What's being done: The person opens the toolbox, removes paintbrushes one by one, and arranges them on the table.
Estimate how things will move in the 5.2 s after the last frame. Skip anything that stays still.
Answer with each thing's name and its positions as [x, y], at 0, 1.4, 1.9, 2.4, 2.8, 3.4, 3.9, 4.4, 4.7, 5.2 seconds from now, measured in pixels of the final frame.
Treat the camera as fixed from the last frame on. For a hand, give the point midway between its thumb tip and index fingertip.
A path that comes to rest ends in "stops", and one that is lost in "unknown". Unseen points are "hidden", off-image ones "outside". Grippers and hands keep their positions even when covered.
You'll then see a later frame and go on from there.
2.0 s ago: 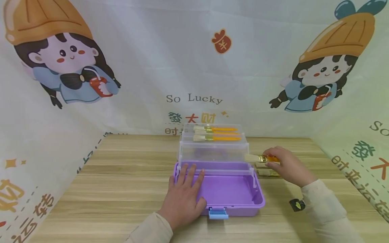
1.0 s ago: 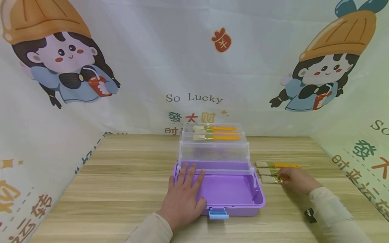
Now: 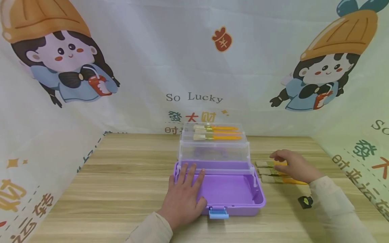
orange-handled paintbrush: [217, 137] [214, 137] [214, 137] [214, 138] [214, 138] [216, 135] [219, 131] [227, 131] [237, 138] [259, 149]
right hand: [261, 160] [209, 134] [206, 137] [206, 139] [207, 139] [207, 138] [209, 132] [218, 133] [227, 139] [247, 149]

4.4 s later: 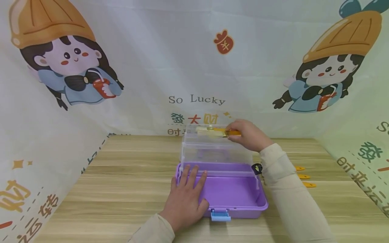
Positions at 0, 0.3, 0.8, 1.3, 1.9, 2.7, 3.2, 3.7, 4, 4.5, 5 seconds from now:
orange-handled paintbrush: [229, 133] [238, 140] [261, 151] [279, 168] [288, 188] [288, 190] [309, 193] stops
right hand: [220, 135] [229, 141] [249, 151] [266, 168] [275, 186] [274, 185] [257, 157] [231, 140] [222, 135] [211, 133] [208, 134]

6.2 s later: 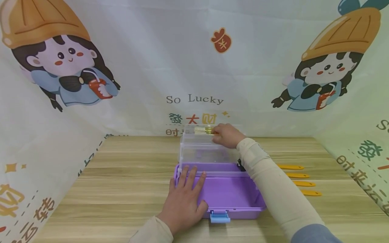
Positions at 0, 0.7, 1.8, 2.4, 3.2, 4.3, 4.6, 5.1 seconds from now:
orange-handled paintbrush: [213, 132] [213, 131] [215, 131] [220, 129] [235, 135] [284, 180] [292, 194] [293, 201]
right hand: [207, 135] [207, 135] [207, 132] [211, 130] [226, 135] [270, 179] [279, 192] [281, 197]

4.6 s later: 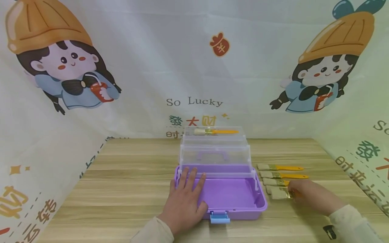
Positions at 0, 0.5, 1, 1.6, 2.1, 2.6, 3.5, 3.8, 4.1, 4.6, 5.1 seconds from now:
orange-handled paintbrush: [291, 194] [292, 201] [316, 206] stops
right hand: [279, 192] [281, 198] [267, 180] [231, 143] [214, 134] [206, 132] [206, 137] [205, 138] [205, 138] [205, 138] [205, 135]

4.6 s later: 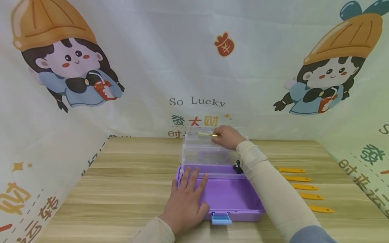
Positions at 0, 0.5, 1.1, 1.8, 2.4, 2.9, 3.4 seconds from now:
orange-handled paintbrush: [216, 135] [218, 134] [219, 134] [237, 136] [281, 163] [298, 206] [301, 215]
right hand: [207, 138] [208, 135] [209, 135] [226, 137] [264, 162] [284, 204] [286, 212]

